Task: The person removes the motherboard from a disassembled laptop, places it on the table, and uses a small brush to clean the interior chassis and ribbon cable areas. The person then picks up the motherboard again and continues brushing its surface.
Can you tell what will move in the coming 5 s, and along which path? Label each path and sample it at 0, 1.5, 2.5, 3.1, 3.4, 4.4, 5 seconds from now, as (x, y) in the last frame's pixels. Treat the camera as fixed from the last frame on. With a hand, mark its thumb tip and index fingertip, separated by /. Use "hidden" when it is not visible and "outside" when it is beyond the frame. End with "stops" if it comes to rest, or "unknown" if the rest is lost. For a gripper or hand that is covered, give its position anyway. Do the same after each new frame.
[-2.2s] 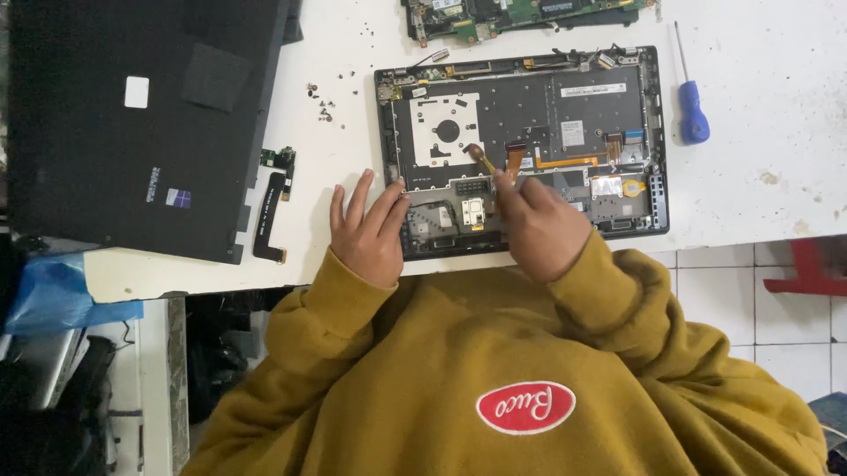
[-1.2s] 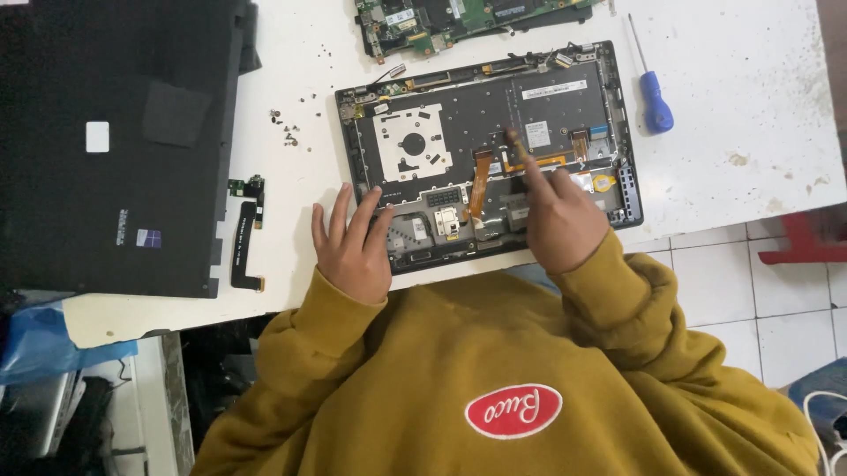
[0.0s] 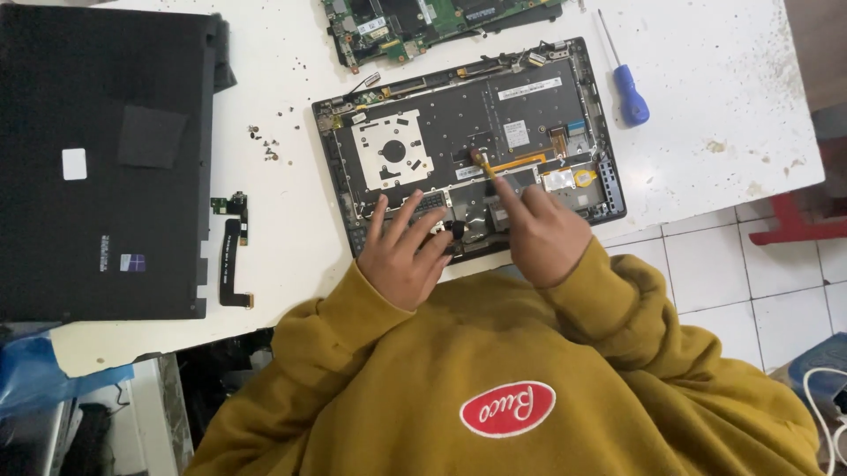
small yellow-handled brush: (490, 172) (553, 125) (537, 94) (462, 131) (525, 105) (628, 121) (607, 112)
orange ribbon cable: (451, 230) (454, 232) (455, 230) (453, 230) (452, 229) (451, 224) (461, 192)
left hand: (453, 255)/(447, 236) (454, 266)/(450, 239) (453, 265)/(450, 237) (454, 266)/(453, 235) (453, 265)/(451, 236) (439, 255)/(452, 230) (415, 262)/(413, 230)
right hand: (515, 210)/(497, 184) (557, 170)/(556, 135) (543, 139)/(543, 101) (482, 174)/(466, 139) (530, 156)/(526, 114) (641, 162)/(641, 131) (622, 133)/(626, 111)

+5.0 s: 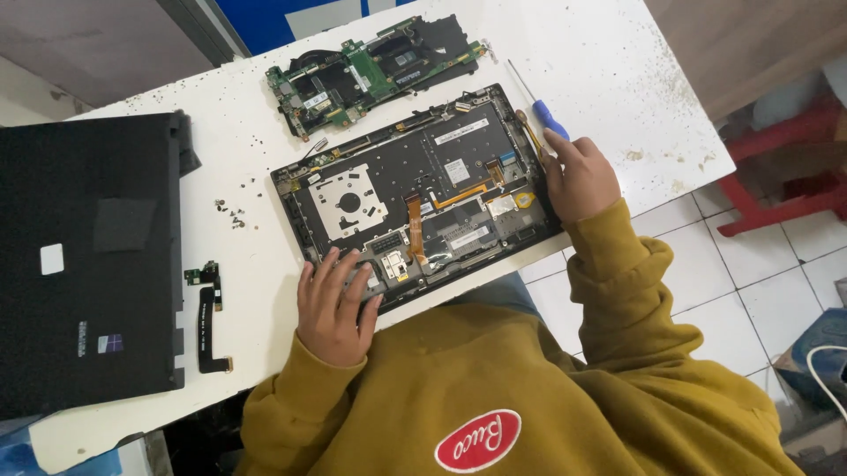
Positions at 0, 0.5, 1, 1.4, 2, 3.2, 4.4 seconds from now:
green laptop motherboard: (369, 77) (369, 77) (368, 73) (369, 77) (366, 40) (333, 237) (389, 244)
left hand: (379, 297)/(371, 267) (389, 303)/(361, 263) (391, 304)/(361, 259) (388, 304)/(359, 260) (386, 302)/(360, 264) (292, 278)/(302, 259) (270, 281)/(282, 270)
right hand: (549, 154)/(549, 135) (556, 147)/(553, 125) (392, 114)/(363, 40) (379, 120)/(327, 36) (368, 90)/outside (355, 311)/(343, 195) (528, 156)/(530, 136)

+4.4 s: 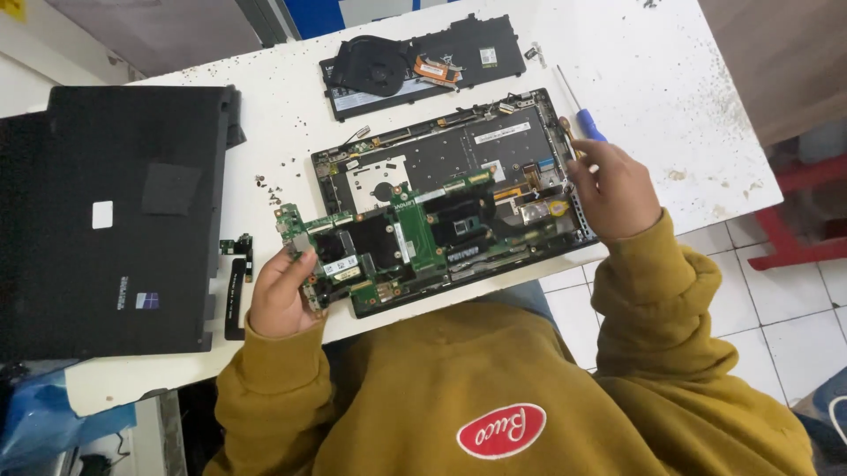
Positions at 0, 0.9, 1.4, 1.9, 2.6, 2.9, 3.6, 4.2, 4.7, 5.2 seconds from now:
small yellow-handled brush: (572, 148) (573, 152) (559, 145) (373, 203) (390, 181) (394, 186) (461, 170) (403, 211) (421, 205) (441, 183)
green laptop motherboard: (414, 238) (426, 208) (421, 207) (422, 195) (435, 196) (440, 198) (449, 197) (432, 167) (424, 163) (420, 161)
left hand: (298, 260)/(310, 251) (323, 251)/(333, 235) (324, 255)/(332, 239) (337, 255)/(337, 232) (347, 259)/(348, 239) (343, 255)/(347, 238) (355, 243)/(357, 225) (340, 243)/(342, 224) (335, 242)/(335, 222) (333, 239)/(333, 217)
right hand: (568, 164)/(572, 144) (595, 182)/(600, 172) (595, 184)/(589, 163) (443, 236)/(420, 213) (462, 219)/(442, 193) (468, 222)/(447, 194) (485, 213)/(503, 169) (471, 243)/(445, 221) (481, 237)/(459, 214) (500, 219)/(480, 195)

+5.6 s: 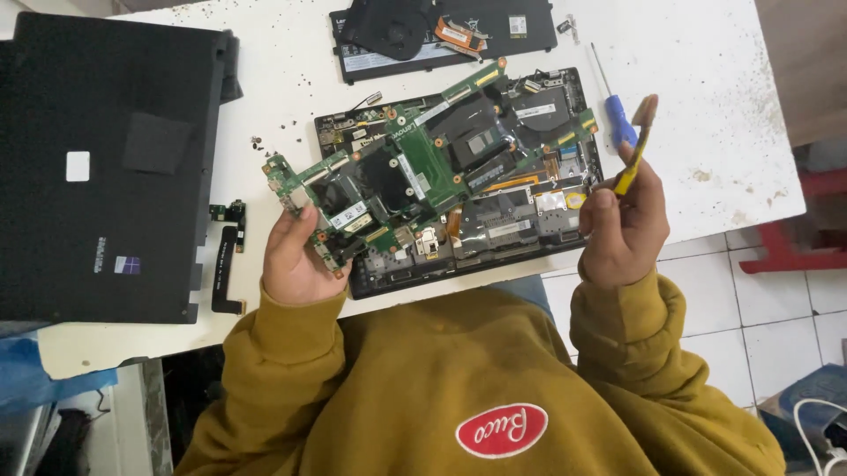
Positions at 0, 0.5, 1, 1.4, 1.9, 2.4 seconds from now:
small yellow-handled brush: (635, 152) (520, 171) (614, 158) (591, 158) (608, 107) (614, 105)
green laptop motherboard: (422, 168) (405, 168) (405, 194) (386, 146) (299, 93) (406, 196)
blue-handled screwdriver: (618, 118) (618, 118) (618, 118) (618, 118) (618, 118) (639, 97)
left hand: (310, 222)/(314, 196) (292, 230)/(297, 211) (276, 224)/(291, 220) (228, 174)/(246, 165) (151, 198)/(182, 149) (256, 165)/(267, 162)
right hand: (607, 194)/(624, 150) (537, 220)/(527, 183) (602, 199)/(606, 153) (589, 196)/(601, 152) (618, 139)/(614, 118) (629, 126)/(638, 102)

